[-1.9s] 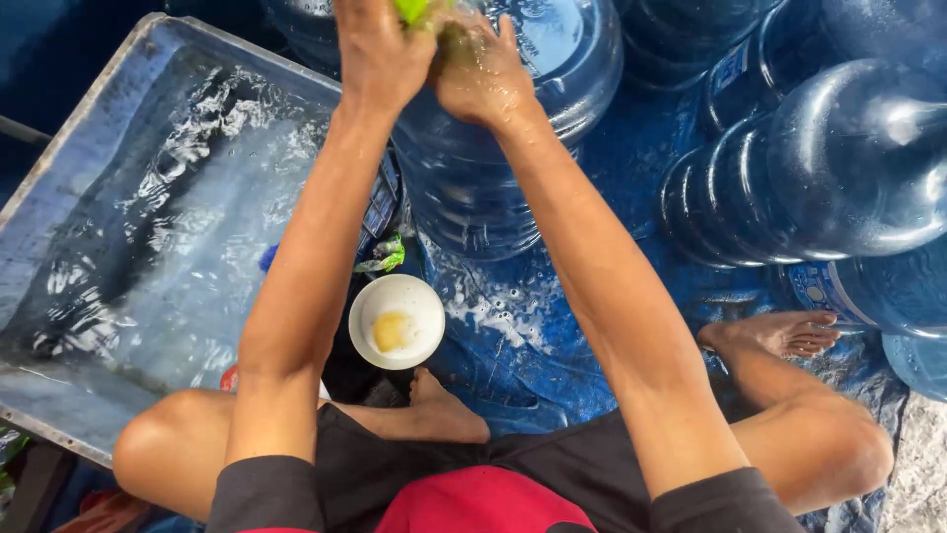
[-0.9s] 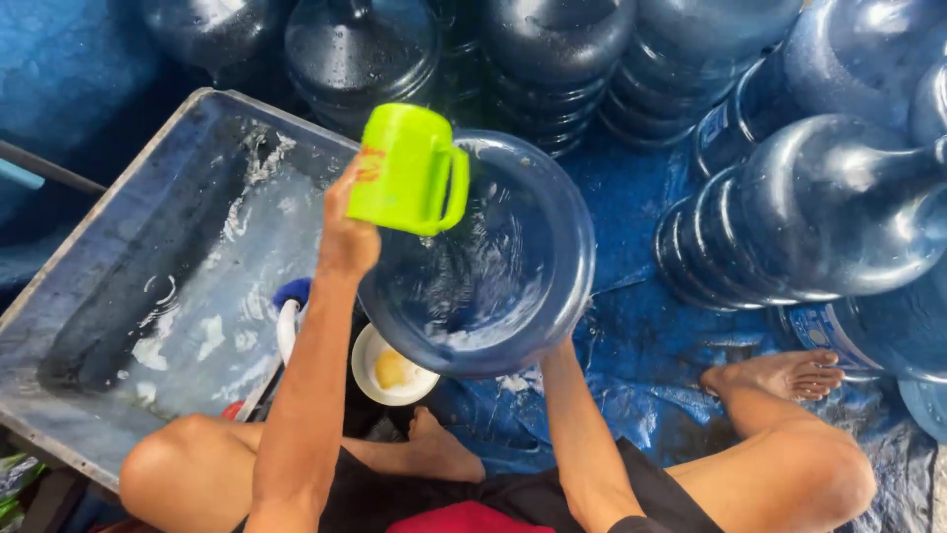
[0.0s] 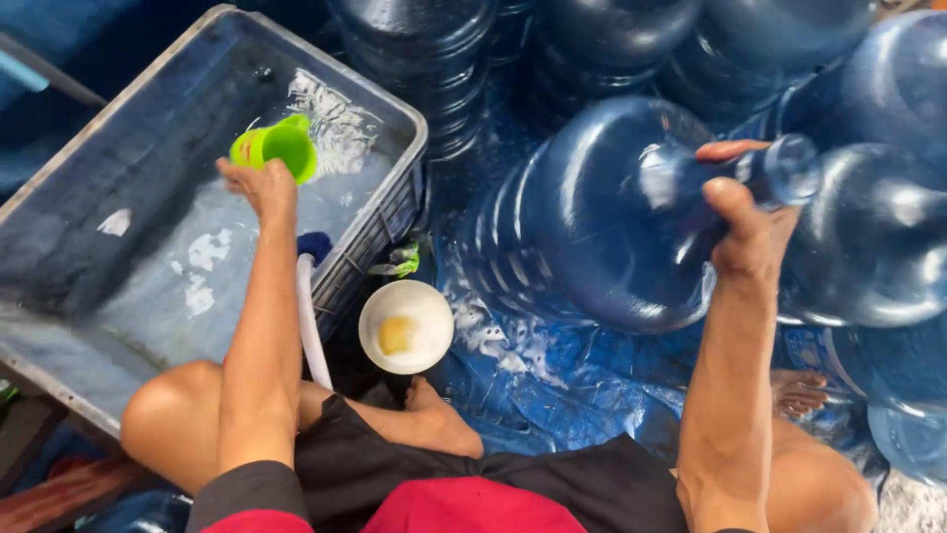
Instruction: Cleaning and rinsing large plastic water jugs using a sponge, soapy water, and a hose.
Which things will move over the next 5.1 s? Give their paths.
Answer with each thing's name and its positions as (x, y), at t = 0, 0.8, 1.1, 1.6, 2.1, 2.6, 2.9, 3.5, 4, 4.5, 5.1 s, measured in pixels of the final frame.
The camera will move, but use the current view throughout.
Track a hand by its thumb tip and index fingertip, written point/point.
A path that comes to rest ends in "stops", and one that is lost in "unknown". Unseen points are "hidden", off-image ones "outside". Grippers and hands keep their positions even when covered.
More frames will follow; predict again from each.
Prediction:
green plastic mug: (278, 150) (345, 101) (483, 64) (553, 65) (220, 194) (309, 135) (448, 67) (450, 58) (255, 232) (256, 220) (366, 252)
large blue plastic water jug: (614, 219) (563, 224) (558, 221) (561, 224) (584, 204) (554, 204) (545, 210) (576, 210) (633, 208) (648, 211) (642, 218)
long white-handled brush with blue bristles: (306, 318) (306, 318) (306, 318) (306, 318) (306, 318) (306, 318) (306, 318) (306, 318) (306, 318) (306, 318) (409, 275)
left hand: (272, 166)/(220, 158) (344, 123)/(325, 95) (472, 99)/(421, 11) (525, 123)/(546, 25) (249, 219)/(185, 168) (296, 156)/(301, 141) (426, 88)/(374, 2) (446, 89)/(410, 29) (273, 250)/(219, 221) (235, 211)/(278, 239) (282, 83)/(278, 77)
right hand: (706, 191)/(718, 156) (517, 178)/(555, 121) (508, 180)/(533, 113) (521, 168)/(526, 125) (543, 169)/(591, 90) (485, 175)/(498, 127) (476, 177)/(490, 125) (521, 159)/(540, 134) (605, 175)/(636, 145) (615, 172)/(655, 140) (603, 162)/(645, 131)

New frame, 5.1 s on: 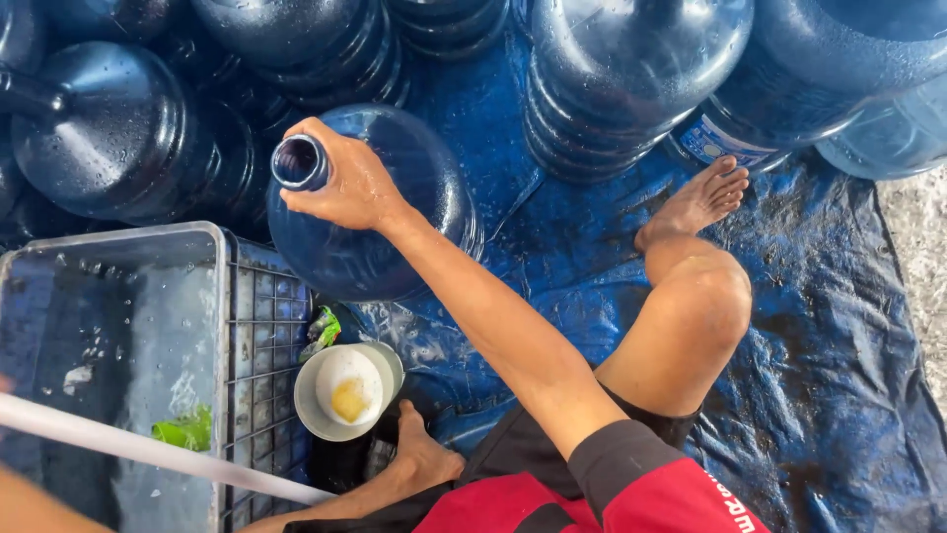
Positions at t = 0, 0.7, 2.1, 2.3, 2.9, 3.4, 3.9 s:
large blue plastic water jug: (373, 204) (366, 202) (337, 240) (337, 240) (337, 240) (331, 247) (350, 238)
long white-handled brush with blue bristles: (148, 449) (79, 422) outside (44, 268) (69, 280) (33, 254) (160, 91)
left hand: (13, 344)/(8, 342) (279, 404)/(329, 416) (111, 250)/(93, 288) (179, 242)/(150, 281) (183, 273)/(173, 254) (100, 197)/(104, 184) (239, 139)/(189, 86)
right hand: (288, 196)/(288, 149) (289, 192)/(289, 148) (118, 186)/(34, 111) (39, 183)/(69, 121) (107, 201)/(27, 123) (238, 148)/(239, 146) (250, 127)/(256, 116)

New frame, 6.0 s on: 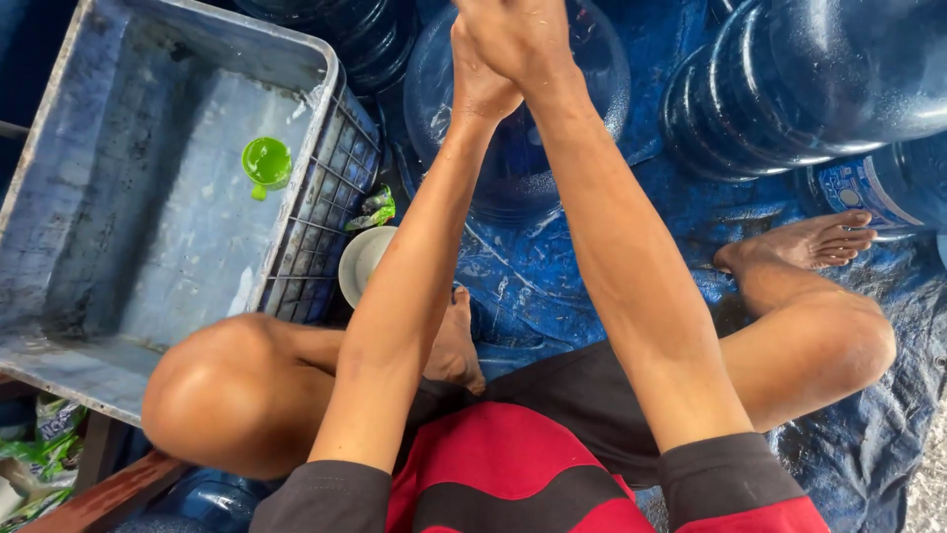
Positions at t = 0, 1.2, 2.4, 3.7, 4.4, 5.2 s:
large blue plastic water jug: (515, 111) (506, 100) (513, 112) (522, 92) stops
left hand: (558, 53)/(525, 8) (566, 22)/outside (575, 56)/outside (572, 49)/outside (577, 45)/outside (579, 41)/outside

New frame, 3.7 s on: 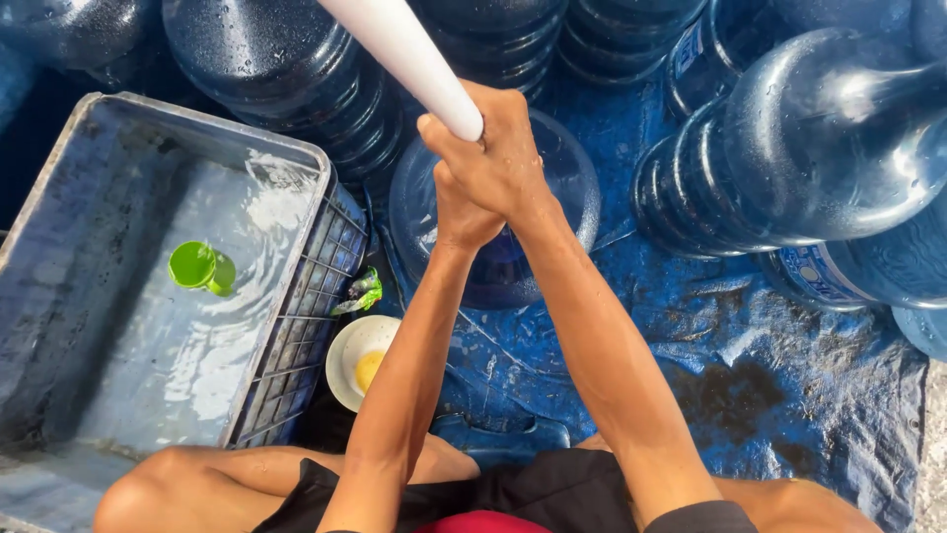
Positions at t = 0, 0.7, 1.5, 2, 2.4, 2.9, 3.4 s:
long white-handled brush with blue bristles: (441, 92) (474, 94) (491, 79) (441, 108) (451, 128) (492, 104) (448, 124)
left hand: (537, 173)/(487, 116) (542, 171)/(486, 110) (543, 169)/(482, 103) (541, 171)/(483, 106) (527, 172)/(493, 136) (528, 165)/(478, 109) (524, 168)/(479, 114)
right hand: (429, 128)/(428, 122) (445, 124)/(445, 124) (446, 110)/(448, 118) (428, 121)/(427, 116) (428, 135)/(427, 102) (444, 107)/(446, 105) (426, 129)/(428, 114)

